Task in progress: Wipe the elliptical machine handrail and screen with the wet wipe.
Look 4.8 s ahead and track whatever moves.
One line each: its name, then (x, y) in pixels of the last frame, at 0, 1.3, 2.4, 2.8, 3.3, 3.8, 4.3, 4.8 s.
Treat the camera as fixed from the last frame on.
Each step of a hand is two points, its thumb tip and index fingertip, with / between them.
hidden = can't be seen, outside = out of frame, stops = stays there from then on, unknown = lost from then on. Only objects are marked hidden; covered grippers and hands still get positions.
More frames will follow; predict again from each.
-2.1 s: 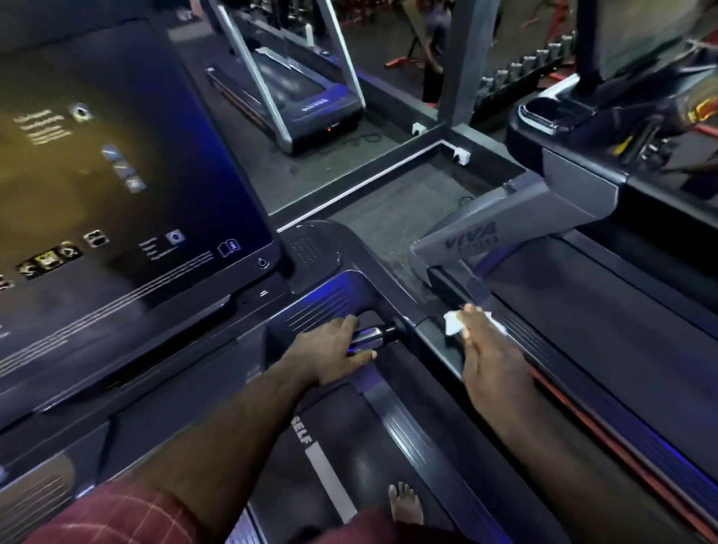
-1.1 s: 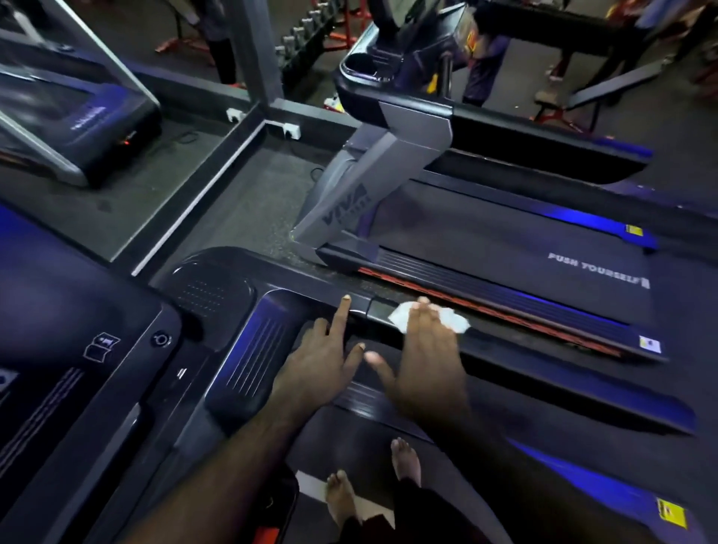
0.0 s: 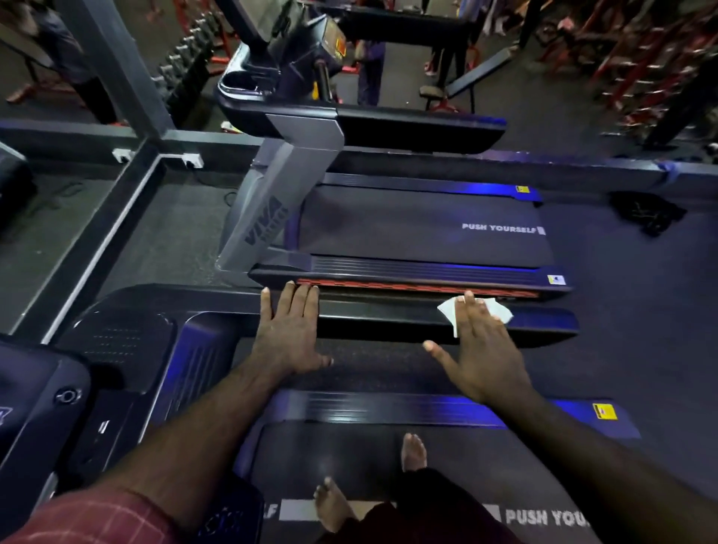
white wet wipe: (473, 311) (567, 306) (519, 309) (505, 310) (465, 305) (452, 292) (390, 288) (372, 286)
left hand: (335, 357)/(308, 283) (459, 304)/(410, 306) unknown
right hand: (427, 344)/(464, 304) (536, 331)/(547, 292) unknown

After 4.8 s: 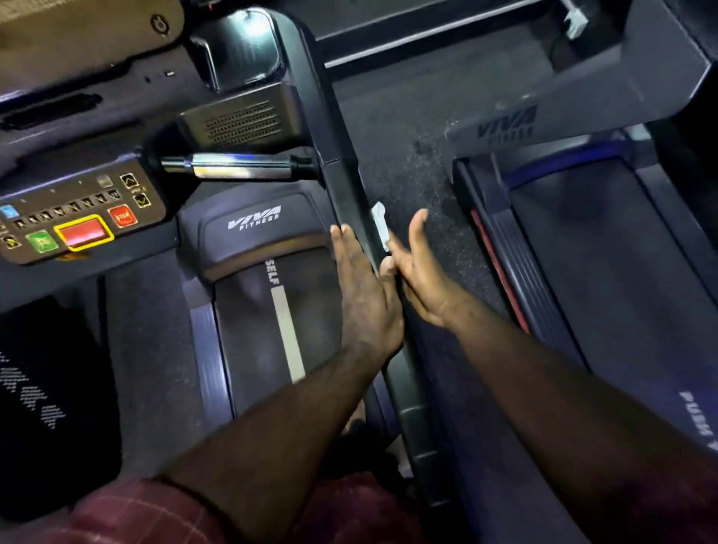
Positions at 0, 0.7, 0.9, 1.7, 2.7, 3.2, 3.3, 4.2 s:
white wet wipe: (380, 224) (349, 190) (324, 209) (321, 207) (341, 268) (369, 370) (386, 402) (425, 495)
left hand: (386, 259)/(344, 230) (377, 256)/(334, 231) (323, 265)/(335, 259) (321, 330)/(377, 337) (339, 382)/(397, 397) (338, 425)/(394, 439) (330, 431)/(383, 442) (376, 441)/(401, 446)
right hand: (419, 212)/(362, 218) (348, 172)/(347, 180) (322, 233)/(327, 200) (334, 269)/(345, 242) (358, 328)/(359, 295) (383, 450)/(390, 412) (408, 484)/(416, 449) outside/(431, 543)

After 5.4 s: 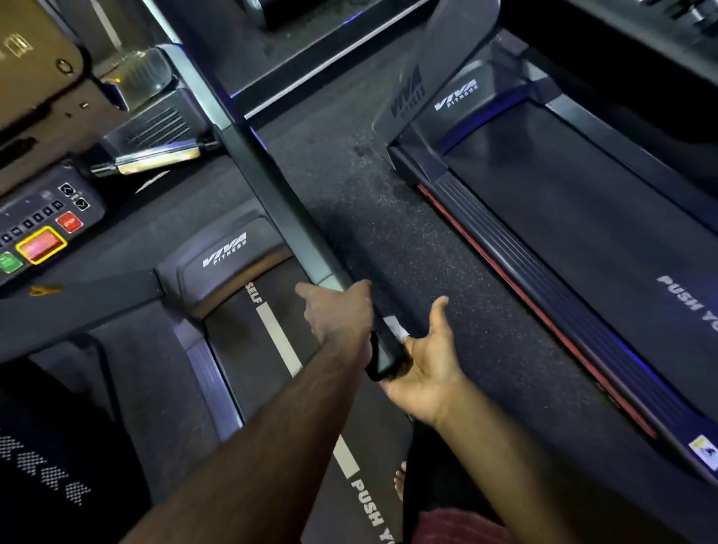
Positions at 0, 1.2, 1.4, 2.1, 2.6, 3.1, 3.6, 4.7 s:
white wet wipe: (396, 329) (308, 207) (292, 187) (278, 147) (129, 99) (22, 153) (15, 155) (28, 151)
left hand: (364, 284)/(320, 290) (254, 152)/(262, 189) (255, 140)/(261, 179) (231, 114)/(222, 162) (118, 145)/(110, 144) (33, 200)/(30, 193) (23, 221)/(29, 192) (24, 208)/(24, 184)
right hand: (441, 290)/(373, 323) (317, 154)/(303, 213) (281, 137)/(281, 210) (271, 149)/(272, 159) (128, 98)/(141, 105) (5, 176)/(22, 165) outside/(43, 169) (1, 175)/(45, 156)

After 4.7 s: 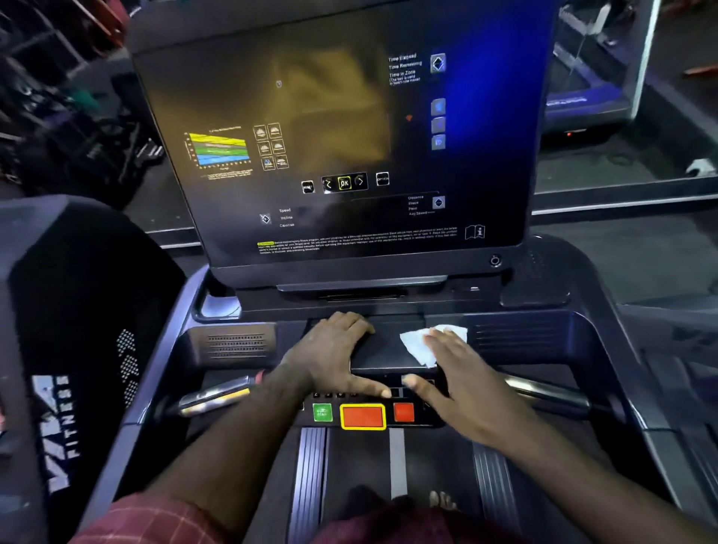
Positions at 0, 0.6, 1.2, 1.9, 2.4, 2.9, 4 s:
white wet wipe: (430, 342) (404, 326) (300, 347) (336, 332) (339, 349) (360, 362) (430, 331)
left hand: (388, 393)/(372, 329) (387, 378)/(362, 327) (282, 383)/(261, 356) (252, 354)/(251, 358) (272, 352)/(286, 325) (319, 342)/(322, 329) (352, 347)/(344, 328)
right hand: (411, 378)/(424, 334) (385, 352)/(393, 321) (277, 386)/(292, 341) (288, 355)/(340, 323) (292, 383)/(336, 337) (303, 402)/(351, 351) (392, 350)/(412, 326)

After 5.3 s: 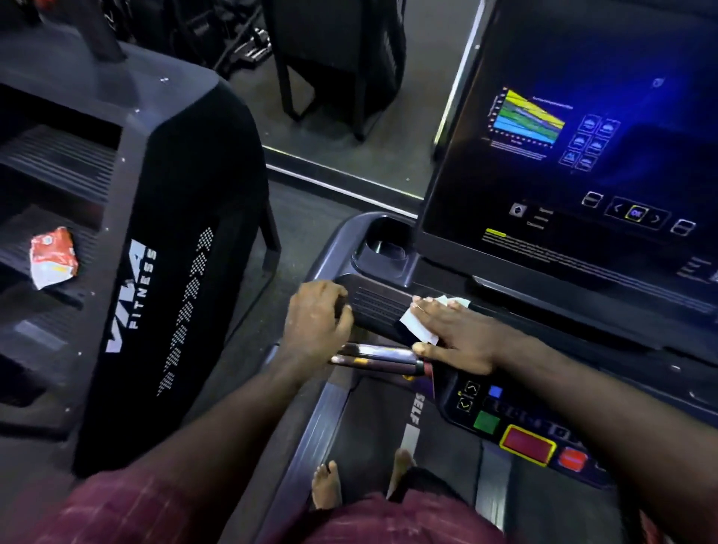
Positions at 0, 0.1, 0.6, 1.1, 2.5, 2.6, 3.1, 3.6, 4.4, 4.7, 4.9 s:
white wet wipe: (426, 319) (416, 317) (321, 269) (303, 283) (313, 283) (328, 258) (338, 242) (340, 234) (340, 232) (362, 217) (349, 232)
left hand: (344, 309)/(342, 298) (325, 310)/(319, 291) (306, 352)/(255, 326) (308, 349)/(263, 338) (308, 351)/(276, 321) (307, 353)/(281, 324) (311, 355)/(275, 318) (302, 295)/(294, 283) (338, 303)/(307, 272) (338, 300)/(306, 270) (317, 293)/(306, 267)
right hand: (419, 345)/(413, 303) (409, 345)/(403, 300) (307, 284)/(308, 243) (288, 299)/(297, 309) (307, 301)/(292, 284) (320, 272)/(311, 253) (328, 254)/(322, 236) (320, 248)/(326, 234) (309, 254)/(325, 241) (345, 214)/(369, 206) (330, 246)/(351, 225)

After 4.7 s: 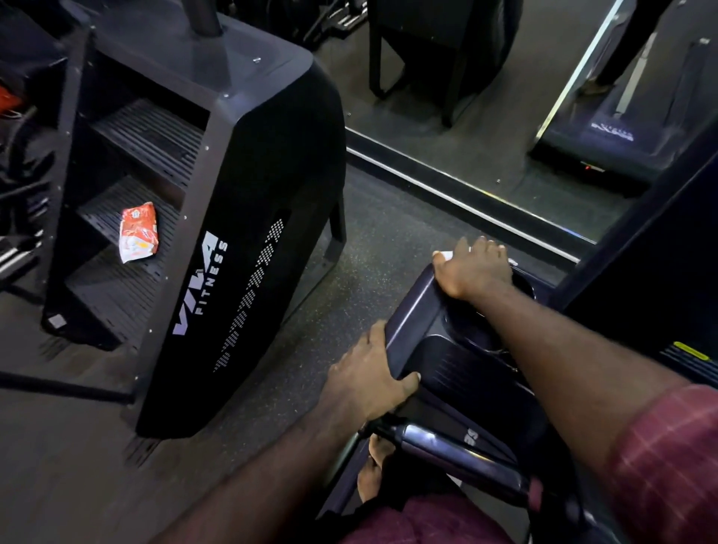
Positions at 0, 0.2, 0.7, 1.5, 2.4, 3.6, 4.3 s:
white wet wipe: (460, 258) (444, 283) (440, 296) (471, 265) (452, 307) (476, 284) (473, 290)
left hand: (421, 373)/(384, 320) (397, 360)/(385, 318) (390, 360)/(388, 324) (392, 355)/(387, 323) (412, 354)/(389, 325) (427, 369)/(415, 313) (429, 367)/(418, 310)
right hand: (440, 254)/(471, 242) (420, 300)/(448, 271) (422, 315)/(438, 280) (424, 273)/(468, 252) (412, 334)/(471, 296) (414, 301)/(471, 301) (488, 223)/(463, 266)

